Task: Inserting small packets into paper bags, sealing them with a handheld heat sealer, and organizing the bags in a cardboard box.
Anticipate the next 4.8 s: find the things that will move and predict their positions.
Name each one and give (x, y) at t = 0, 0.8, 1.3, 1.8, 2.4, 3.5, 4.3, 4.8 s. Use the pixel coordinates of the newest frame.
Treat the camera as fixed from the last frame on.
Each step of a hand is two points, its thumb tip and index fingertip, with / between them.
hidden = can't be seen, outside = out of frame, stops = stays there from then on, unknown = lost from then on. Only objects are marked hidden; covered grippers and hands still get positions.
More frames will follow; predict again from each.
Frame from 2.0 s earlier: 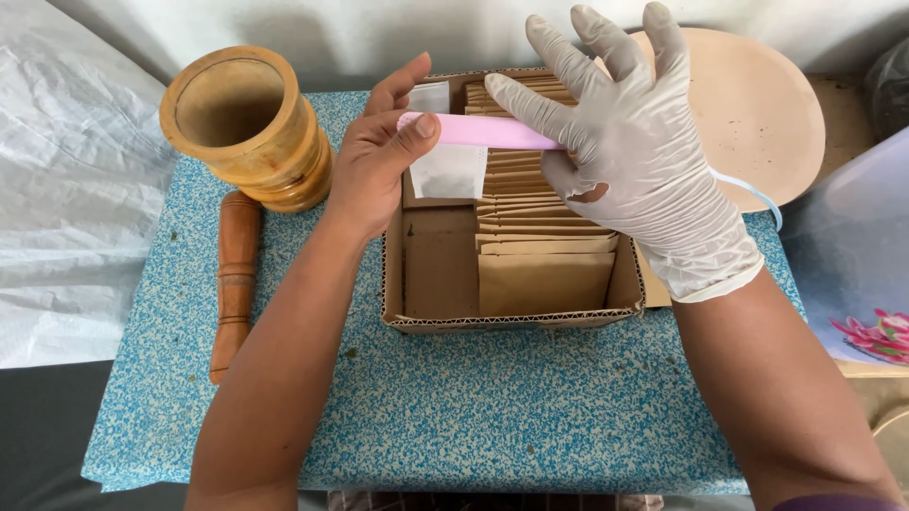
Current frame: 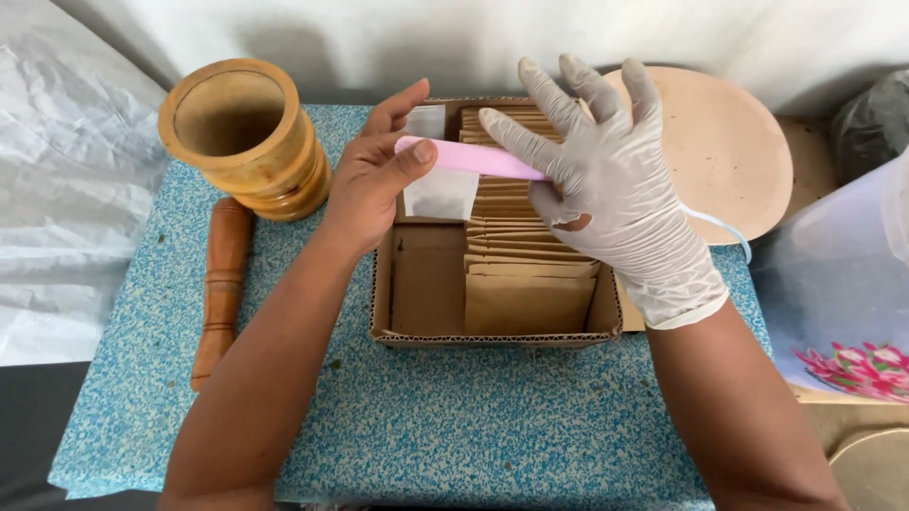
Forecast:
left hand: (429, 146)/(438, 166) (423, 144)/(432, 168) (425, 143)/(432, 166) (427, 145)/(435, 165) (424, 145)/(427, 172) (424, 145)/(415, 180) (425, 145)/(420, 177) (426, 145)/(422, 176)
right hand: (556, 182)/(481, 120) (586, 209)/(536, 108) (586, 198)/(559, 80) (553, 180)/(478, 107) (547, 166)/(483, 100) (555, 159)/(466, 123) stops

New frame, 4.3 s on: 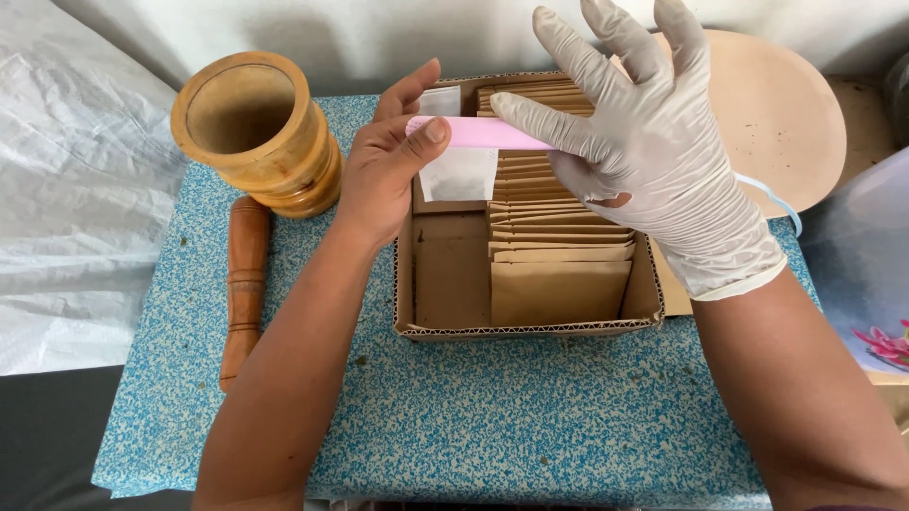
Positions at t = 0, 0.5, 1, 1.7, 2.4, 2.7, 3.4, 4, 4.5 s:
pink handheld heat sealer: (528, 138) (531, 137) (529, 138) (528, 137) (586, 143) (613, 157) (624, 134) (610, 150) (617, 153)
small white packet: (459, 172) (459, 171) (459, 172) (460, 172) (508, 181) (539, 202) stops
left hand: (441, 124)/(438, 159) (442, 124)/(439, 159) (442, 125)/(435, 161) (442, 123)/(426, 166) (490, 134)/(500, 153) (506, 143)/(509, 149) (526, 156)/(514, 86) (512, 151)/(502, 100) (518, 164)/(504, 103)
right hand: (585, 132)/(483, 93) (586, 134)/(484, 91) (583, 135)/(483, 91) (582, 134)/(484, 93) (667, 143)/(555, 104) (683, 163)/(580, 115) (687, 135)/(653, 57) (602, 169)/(619, 100) (617, 165)/(602, 121)

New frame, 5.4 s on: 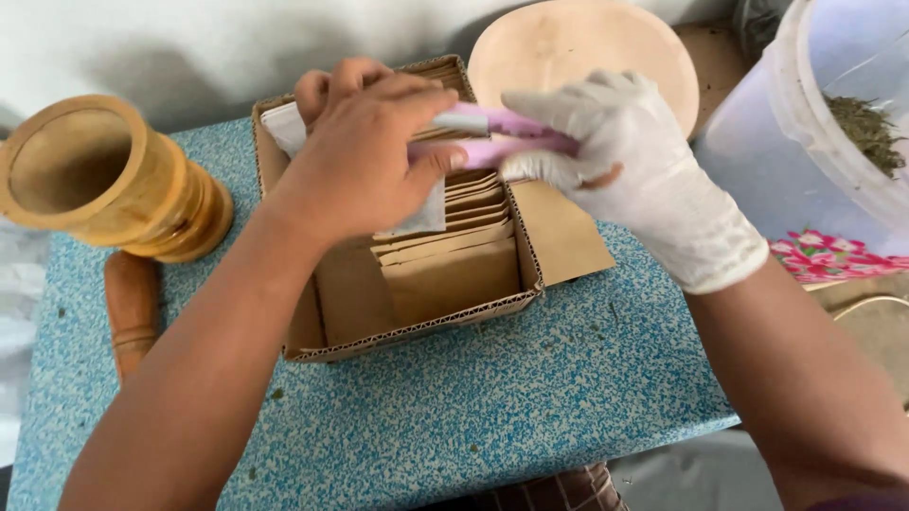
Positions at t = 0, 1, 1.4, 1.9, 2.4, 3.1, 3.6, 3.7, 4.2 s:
pink handheld heat sealer: (514, 138) (482, 132) (476, 121) stops
brown paper bag: (560, 231) (560, 231) (560, 231) (580, 270) (601, 223) (385, 60) (325, 148) (319, 147) (250, 100)
left hand: (461, 161)/(457, 103) (447, 163)/(440, 99) (552, 206)/(552, 198) (574, 240)/(570, 236) (584, 204)/(593, 196) (319, 84)/(262, 23) (304, 194)/(254, 51) (301, 188)/(279, 81) (218, 80)/(164, 56)
right hand: (505, 162)/(512, 104) (486, 157)/(474, 102) (608, 213)/(571, 196) (576, 292)/(597, 271) (650, 200)/(625, 213) (456, 91)/outside (366, 114)/(322, 33) (370, 120)/(315, 33) (325, 144)/(286, 31)

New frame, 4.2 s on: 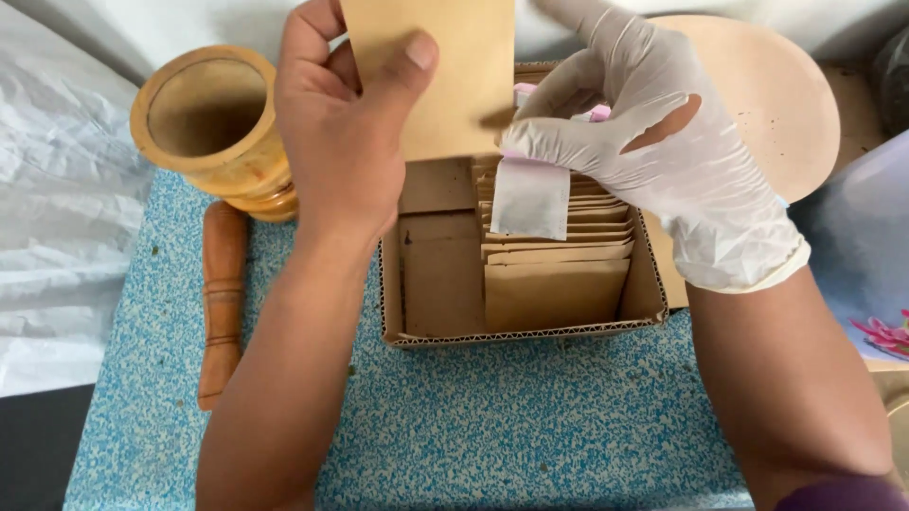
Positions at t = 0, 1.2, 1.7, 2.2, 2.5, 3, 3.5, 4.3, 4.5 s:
brown paper bag: (443, 74) (502, 115) (514, 139) (513, 147) (512, 139) (507, 138) (489, 128) (472, 112) (483, 126)
left hand: (426, 49)/(377, 15) (526, 187)/(490, 15) (524, 201)/(532, 46) (533, 184)/(518, 83) (530, 197)/(520, 80) (507, 190)/(519, 68) (505, 206)/(504, 29) (504, 185)/(463, 44) (509, 199)/(476, 56)
right hand: (510, 132)/(504, 8) (543, 108)/outside (544, 123)/(546, 2) (524, 107)/(511, 32) (528, 94)/(513, 30) (535, 99)/outside (532, 111)/outside (513, 134)/outside (524, 136)/outside

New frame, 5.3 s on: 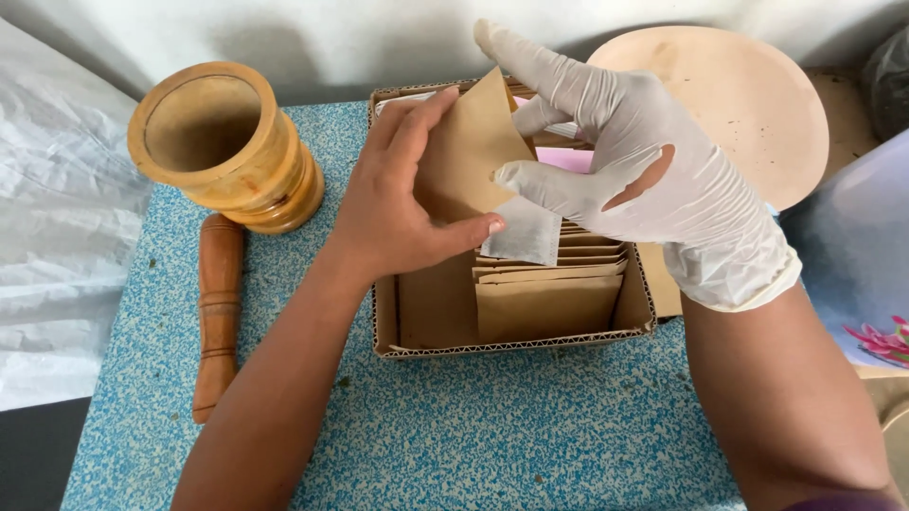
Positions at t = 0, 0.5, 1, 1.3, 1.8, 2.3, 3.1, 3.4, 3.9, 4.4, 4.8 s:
right hand: (520, 165)/(488, 23) (498, 181)/(482, 29) (514, 172)/(492, 19) (536, 131)/(503, 6) (540, 159)/(492, 15) (553, 148)/(488, 14) (547, 142)/(498, 7) (509, 158)/(498, 12) (489, 182)/(482, 40) (516, 152)/(486, 23) (517, 142)/(491, 20)

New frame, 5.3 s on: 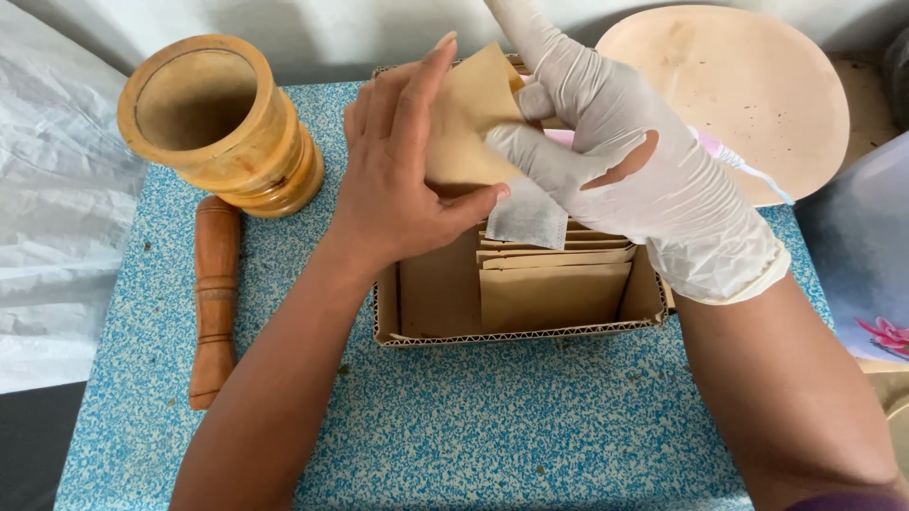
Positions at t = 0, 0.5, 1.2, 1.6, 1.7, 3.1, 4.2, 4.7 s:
small white packet: (528, 214) (528, 214) (528, 214) (528, 214) (528, 214) (526, 226) (525, 223) (545, 98)
brown paper bag: (470, 121) (470, 125) (465, 124) (471, 138) stops
left hand: (506, 192)/(448, 51) (499, 189)/(447, 52) (501, 194)/(453, 59) (500, 207)/(463, 79) (501, 208)/(463, 72) (508, 214)/(463, 80) (506, 217)/(459, 79) (510, 216)/(458, 93)
right hand: (504, 123)/outside (517, 128)/outside (503, 128)/outside (531, 127)/outside (540, 134)/outside (541, 226)/(519, 221) (554, 159)/(529, 169) (560, 64)/(561, 80)

